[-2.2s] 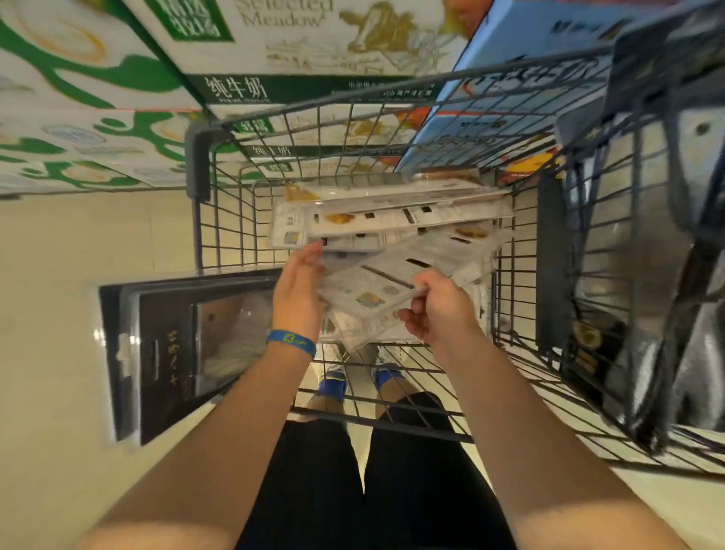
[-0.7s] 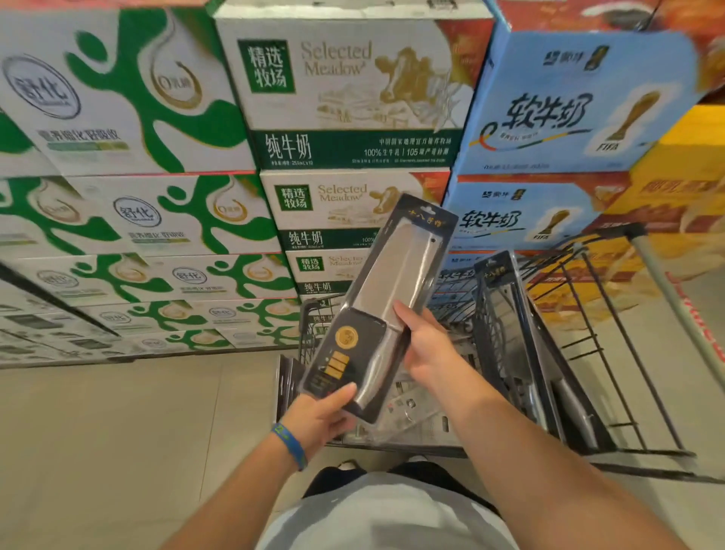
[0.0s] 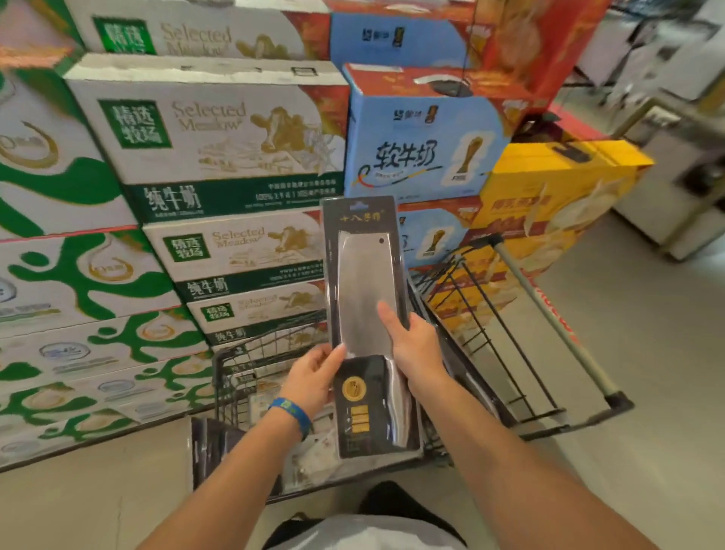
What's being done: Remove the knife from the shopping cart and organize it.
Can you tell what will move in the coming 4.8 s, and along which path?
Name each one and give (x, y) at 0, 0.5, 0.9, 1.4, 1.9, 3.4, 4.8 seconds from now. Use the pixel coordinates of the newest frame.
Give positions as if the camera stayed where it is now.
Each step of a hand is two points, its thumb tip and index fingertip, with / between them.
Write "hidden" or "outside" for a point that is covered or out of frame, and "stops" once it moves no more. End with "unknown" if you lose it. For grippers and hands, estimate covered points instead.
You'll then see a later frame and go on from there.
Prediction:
steel-handled cleaver in black package: (369, 329) (511, 275) (485, 317) (459, 348) (463, 372) stops
knife in white and yellow package: hidden hidden hidden hidden hidden (350, 412) (298, 390)
left hand: (348, 351)/(350, 361) (433, 323)/(424, 327) (415, 370)/(409, 385) (417, 374)/(409, 391) (337, 433)/(351, 437) (310, 427)/(308, 429) (296, 386)/(297, 394)
right hand: (384, 303)/(383, 318) (523, 282)/(515, 308) (482, 320)/(485, 332) (452, 350)/(453, 353) (338, 396)/(335, 401) (338, 416)/(335, 422) (347, 393)/(364, 392)

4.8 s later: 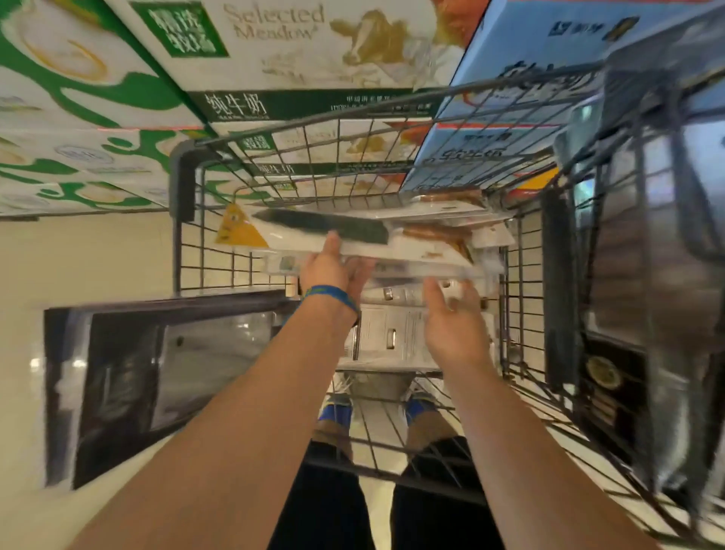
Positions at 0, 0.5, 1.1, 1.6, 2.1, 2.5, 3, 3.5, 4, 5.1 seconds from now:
knife in white and yellow package: (346, 235) (377, 203) (387, 227) stops
knife in white and yellow package: (406, 338) (401, 332) (400, 333) (399, 332) (394, 329) (453, 354) (453, 354) (453, 354) hidden hidden
steel-handled cleaver in black package: hidden hidden hidden hidden (384, 294) (325, 303) (364, 259) hidden hidden outside
left hand: (340, 232)/(342, 243) (364, 204)/(386, 204) (385, 336)/(383, 316) (346, 345)/(369, 304) (358, 270)/(332, 263) (283, 267)/(232, 327) (189, 270)/(111, 477) unknown
right hand: (429, 275)/(457, 275) (383, 350)/(379, 360) (409, 330)/(420, 320) (408, 327)/(409, 337) (443, 294)/(424, 327) (368, 298)/(342, 326) (464, 252)/(457, 192) unknown

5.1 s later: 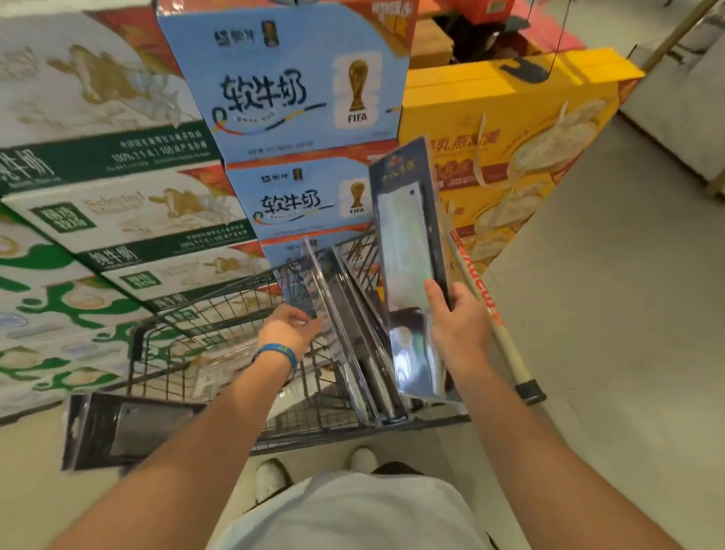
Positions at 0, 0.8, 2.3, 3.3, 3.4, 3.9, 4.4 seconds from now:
knife in white and yellow package: hidden hidden (278, 392) (260, 350) stops
steel-handled cleaver in black package: (412, 272) (389, 316) hidden hidden hidden (392, 348) (392, 348)
steel-handled cleaver in black package: hidden hidden hidden (264, 409) (261, 412) (184, 370) (138, 323)
left hand: (320, 314)/(306, 322) (302, 353)/(296, 369) (245, 432)/(239, 448) (237, 436)/(229, 451) (243, 425)/(236, 444) (213, 404)/(200, 399) (156, 335)/(145, 332)
right hand: (431, 280)/(441, 312) (407, 328)/(407, 328) (282, 405)/(288, 414) (282, 407)/(279, 409) (280, 408)/(273, 410) (242, 385)/(222, 394) (213, 323)/(172, 357)

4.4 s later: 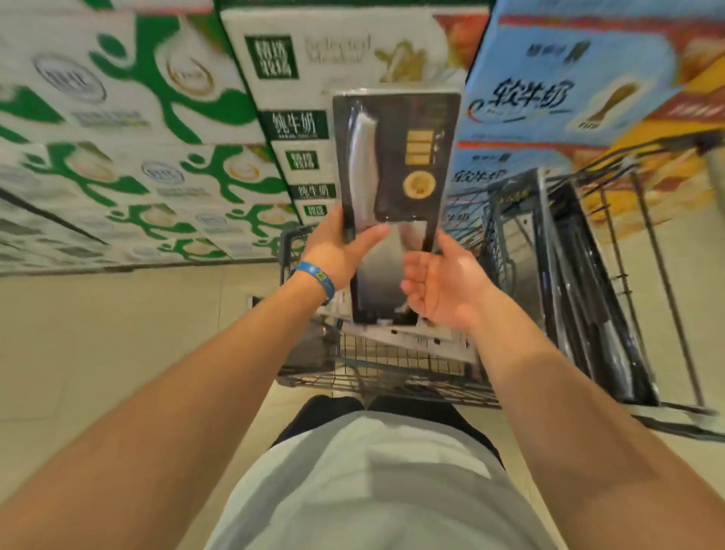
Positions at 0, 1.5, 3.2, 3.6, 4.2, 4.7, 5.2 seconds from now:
steel-handled cleaver in black package: (393, 210) (508, 151) (567, 270) (588, 295) stops
left hand: (385, 228)/(369, 221) (579, 150)/(526, 111) (502, 270)/(489, 212) (406, 282)/(401, 255) (372, 314)/(371, 318) (382, 294)/(382, 309) (371, 294)/(381, 303)
right hand: (438, 229)/(407, 258) (607, 172)/(651, 118) (609, 274)/(615, 271) (424, 277)/(420, 280) (395, 336)/(402, 345) (414, 327)/(420, 335) (393, 276)/(389, 287)

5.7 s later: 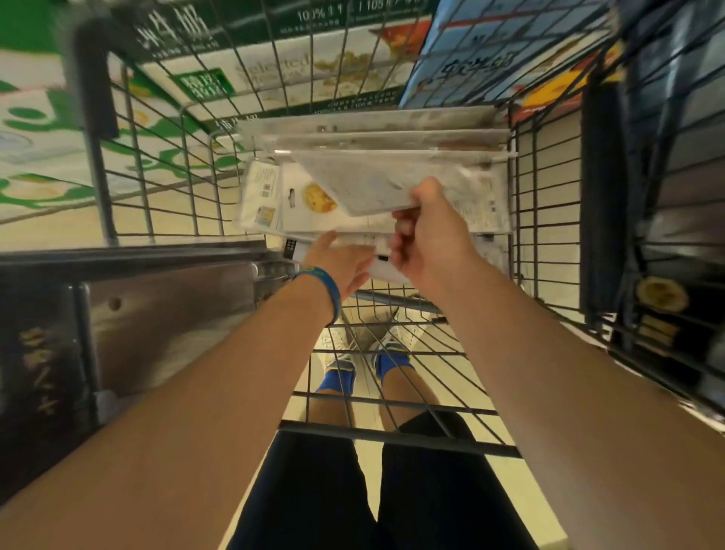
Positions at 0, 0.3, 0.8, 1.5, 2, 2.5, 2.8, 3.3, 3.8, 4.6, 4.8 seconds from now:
knife in white and yellow package: (368, 185) (383, 271) (280, 148) (366, 172) (410, 203) stops
cleaver in dark package with gold characters: (397, 215) (397, 215) (397, 215) (397, 215) (378, 212) (353, 168) hidden hidden hidden hidden hidden
left hand: (333, 232)/(330, 236) (358, 204)/(352, 191) (326, 180)/(322, 215) (353, 165)/(363, 168) (341, 259)/(359, 279) (349, 254)/(348, 260) (386, 224)/(337, 171) outside unknown
right hand: (408, 193)/(392, 213) (399, 262)/(387, 281) (437, 232)/(441, 261) (407, 233)/(401, 247) (403, 227)/(401, 223) (444, 190)/(438, 189) (460, 212)/(460, 209) (497, 272)/(599, 316) unknown

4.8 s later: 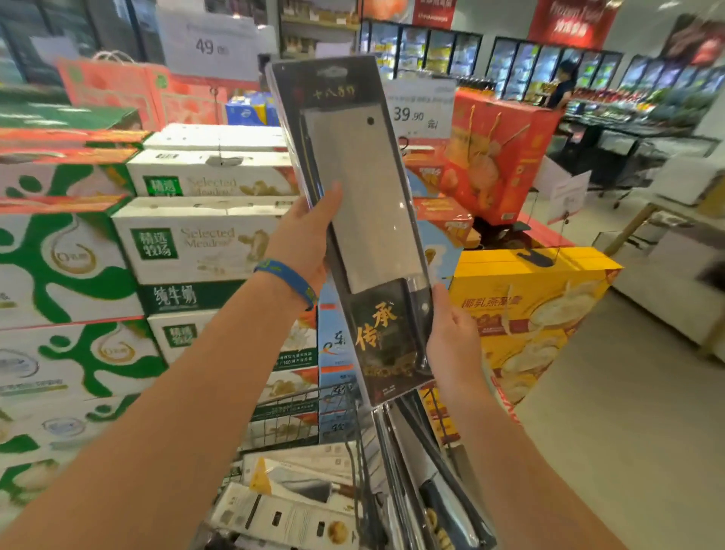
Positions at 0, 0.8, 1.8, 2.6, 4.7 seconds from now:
cleaver in dark package with gold characters: (357, 232) (347, 368) (151, 486) (159, 504) hidden
left hand: (343, 188)/(344, 191) (360, 369)/(364, 372) outside/(207, 512) (188, 497)/(190, 491) unknown
right hand: (439, 285)/(425, 334) (364, 297)/(370, 317) (173, 472)/(194, 472) (157, 535)/(162, 547) (269, 464)/(268, 478)

